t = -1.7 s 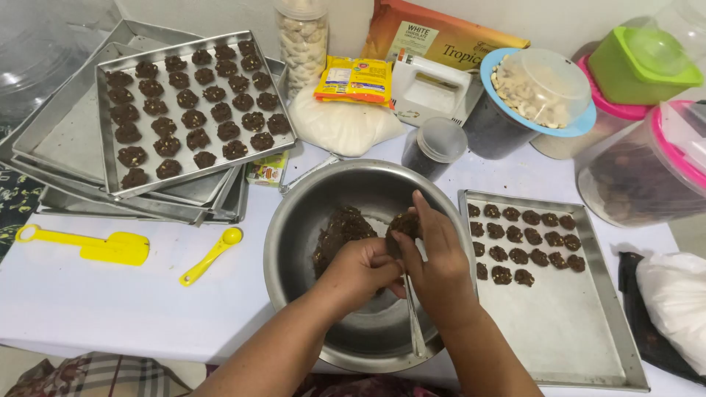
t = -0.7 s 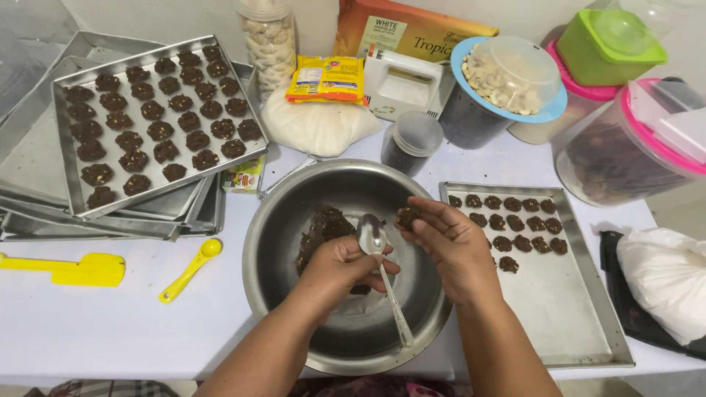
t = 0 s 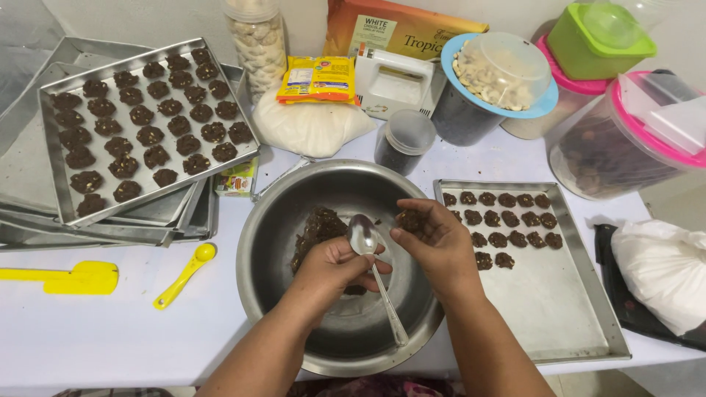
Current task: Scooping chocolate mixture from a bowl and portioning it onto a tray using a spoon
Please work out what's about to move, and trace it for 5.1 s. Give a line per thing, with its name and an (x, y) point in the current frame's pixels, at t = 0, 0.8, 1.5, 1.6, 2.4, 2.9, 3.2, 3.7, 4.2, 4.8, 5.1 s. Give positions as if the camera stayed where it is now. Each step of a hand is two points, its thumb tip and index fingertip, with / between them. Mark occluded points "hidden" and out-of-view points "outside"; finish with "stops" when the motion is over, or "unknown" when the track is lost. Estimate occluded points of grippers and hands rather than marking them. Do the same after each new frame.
metal spoon: (375, 273) (375, 272) (373, 271) (373, 270) (373, 270) (366, 241) hidden hidden hidden hidden hidden
chocolate dough portion: (408, 221) (420, 217) (537, 259) (535, 257) (524, 260) stops
left hand: (372, 259)/(383, 248) (372, 250)/(381, 246) (371, 253)/(379, 248) (370, 252)/(379, 249) (369, 249)/(377, 245) (367, 239)/(365, 234) (342, 269)/(300, 221) (351, 274)/(305, 228) stops
right hand: (390, 233)/(401, 203) (427, 226)/(423, 204) (537, 258)/(532, 246) (536, 256)/(532, 245) (544, 244)/(539, 234) (382, 257)/(366, 226) (392, 227)/(360, 209) (357, 253)/(335, 224) (352, 224)/(331, 216) (356, 223)/(335, 215) (370, 251)/(352, 249)

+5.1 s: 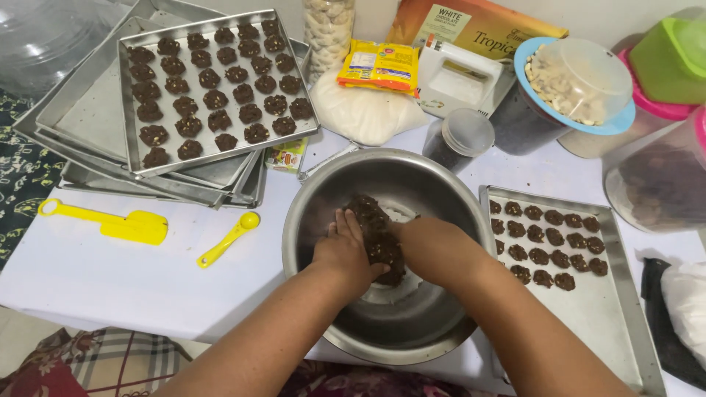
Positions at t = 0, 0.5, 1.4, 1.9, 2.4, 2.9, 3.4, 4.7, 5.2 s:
metal spoon: hidden hidden (412, 232) (435, 249) (420, 266) (422, 278) (424, 287) (403, 266) (370, 251)
chocolate dough portion: hidden hidden hidden (410, 202) (406, 210) (410, 220) (426, 223) (463, 209) (425, 230)
left hand: (388, 268)/(349, 216) (386, 266)/(348, 215) (389, 270)/(348, 217) (412, 237)/(388, 208) (413, 233)/(418, 228) (412, 246)/(418, 244) (420, 253)/(418, 238) (410, 241)/(408, 221) (407, 231)/(383, 213)
right hand: (416, 246)/(395, 241) (398, 230)/(378, 210) (424, 234)/(409, 229) (431, 239)/(418, 206) (439, 222)/(435, 200) (426, 215)/(427, 205) (412, 224)/(428, 197) (451, 210)/(473, 181) (444, 225)/(425, 211)

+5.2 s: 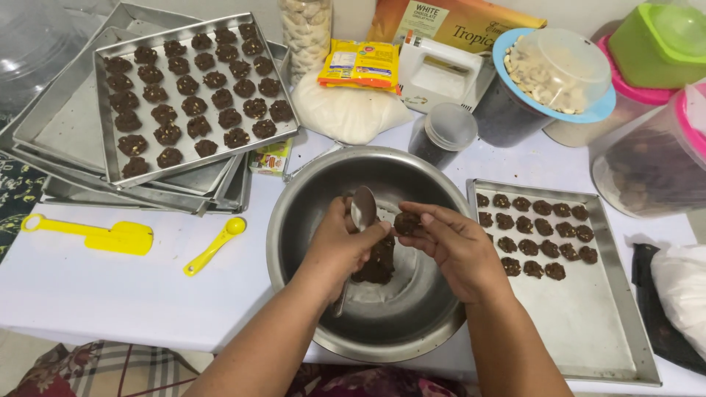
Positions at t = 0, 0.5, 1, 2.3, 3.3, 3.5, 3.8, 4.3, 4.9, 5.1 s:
chocolate dough portion: (407, 224) (404, 229) (405, 228) (406, 244) (408, 245) (408, 245) (410, 242) (483, 232) (581, 269) (578, 269)
left hand: (388, 226)/(365, 209) (394, 233)/(367, 204) (392, 229)/(369, 200) (366, 211)/(359, 204) (365, 213)/(360, 205) (365, 213)/(360, 204) (366, 211)/(358, 203) (364, 207)/(356, 197) stops
right hand: (425, 218)/(406, 205) (414, 225)/(408, 211) (415, 222)/(408, 211) (407, 252)/(400, 232) (411, 249)/(403, 233) (411, 249)/(403, 233) (412, 246)/(404, 230) (487, 241)/(477, 215) (586, 270)/(586, 259) (579, 272)/(581, 262)

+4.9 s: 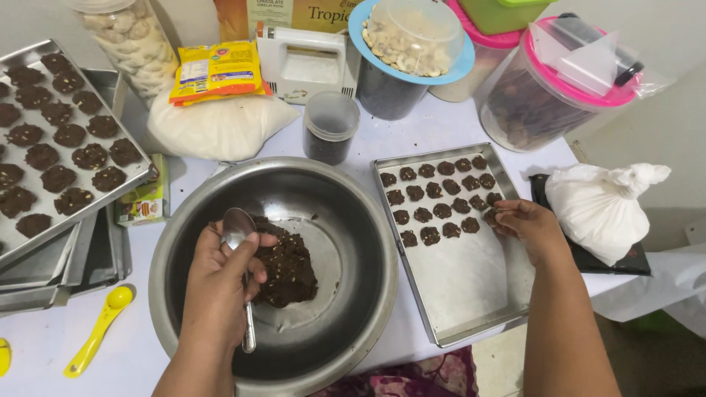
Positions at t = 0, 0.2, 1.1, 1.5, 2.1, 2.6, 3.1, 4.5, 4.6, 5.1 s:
metal spoon: (244, 278) (243, 278) (248, 279) (272, 270) (351, 216) (320, 230) (290, 244) (267, 227) (257, 222) (294, 235)
left hand: (254, 236)/(242, 230) (254, 235)/(243, 229) (238, 232)/(249, 222) (257, 224)/(271, 209) (297, 312)/(287, 277) (302, 281)/(237, 250) (304, 278)/(242, 247) stops
right hand: (498, 216)/(497, 206) (494, 219)/(493, 210) (425, 194)/(413, 202) (270, 297)/(256, 267) (348, 225)/(331, 206) (293, 228)/(256, 211) (324, 240)/(296, 235) (295, 226)/(282, 225) (284, 223)/(261, 217) (317, 229)/(300, 232)

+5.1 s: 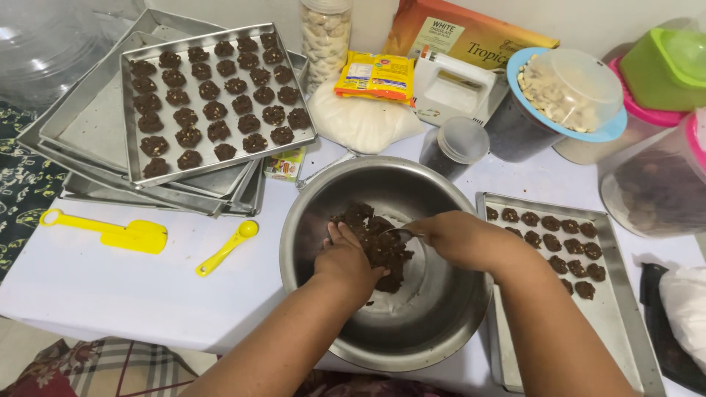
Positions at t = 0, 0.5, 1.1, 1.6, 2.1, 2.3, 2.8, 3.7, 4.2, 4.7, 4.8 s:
metal spoon: (402, 232) (419, 249) (423, 274) (419, 271) (427, 277) (427, 281) (427, 285) (407, 258) (408, 261) stops
chocolate dough portion: hidden (391, 204) (404, 222) (397, 219) (405, 219) (412, 223) (417, 223) (385, 203) (390, 206) stops
left hand: (384, 272)/(341, 228) (409, 228)/(395, 207) (411, 250)/(419, 237) (404, 243)/(410, 227) (413, 250)/(420, 229) (412, 257)/(420, 245) (412, 257)/(421, 241) (390, 235)/(391, 210) (394, 238)/(394, 211) stops
right hand: (427, 233)/(405, 231) (418, 250)/(406, 210) (408, 227)/(413, 211) (419, 226)/(421, 211) (402, 236)/(416, 200) (400, 235)/(416, 195) (410, 228)/(418, 200) (431, 222)/(422, 220) (421, 241)/(420, 234) (426, 234)/(425, 238) (429, 221)/(421, 222)

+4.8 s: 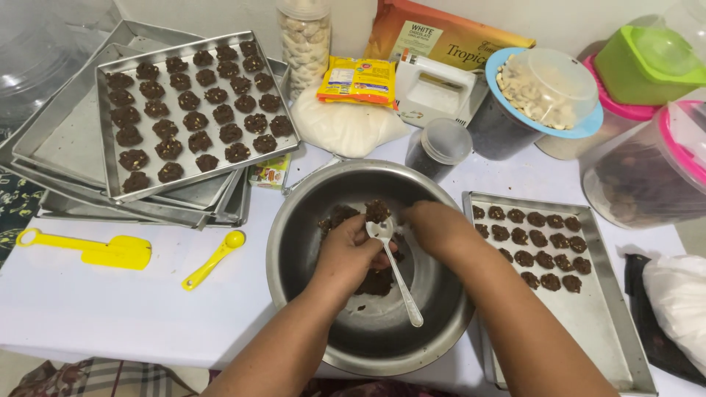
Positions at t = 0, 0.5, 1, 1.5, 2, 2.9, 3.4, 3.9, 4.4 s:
metal spoon: (395, 266) (398, 274) (400, 279) (397, 280) (393, 283) (395, 281) (404, 284) (402, 284) (398, 277)
chocolate dough portion: (376, 211) (380, 223) (384, 229) (384, 229) (397, 222) (389, 222) (403, 222) (403, 218) (434, 208)
left hand: (378, 243)/(381, 218) (384, 244)/(388, 223) (388, 249)/(392, 226) (389, 249)/(392, 224) (391, 254)/(395, 227) (388, 251)/(395, 226) (394, 252)/(400, 228) (397, 253)/(401, 231) (393, 253)/(395, 228)
right hand: (414, 222)/(405, 224) (389, 215)/(381, 211) (386, 223)/(381, 215) (384, 219)/(383, 209) (408, 204)/(386, 201) (405, 222)/(399, 190) (390, 235)/(403, 190) (396, 227)/(410, 181) (418, 223)/(428, 188)

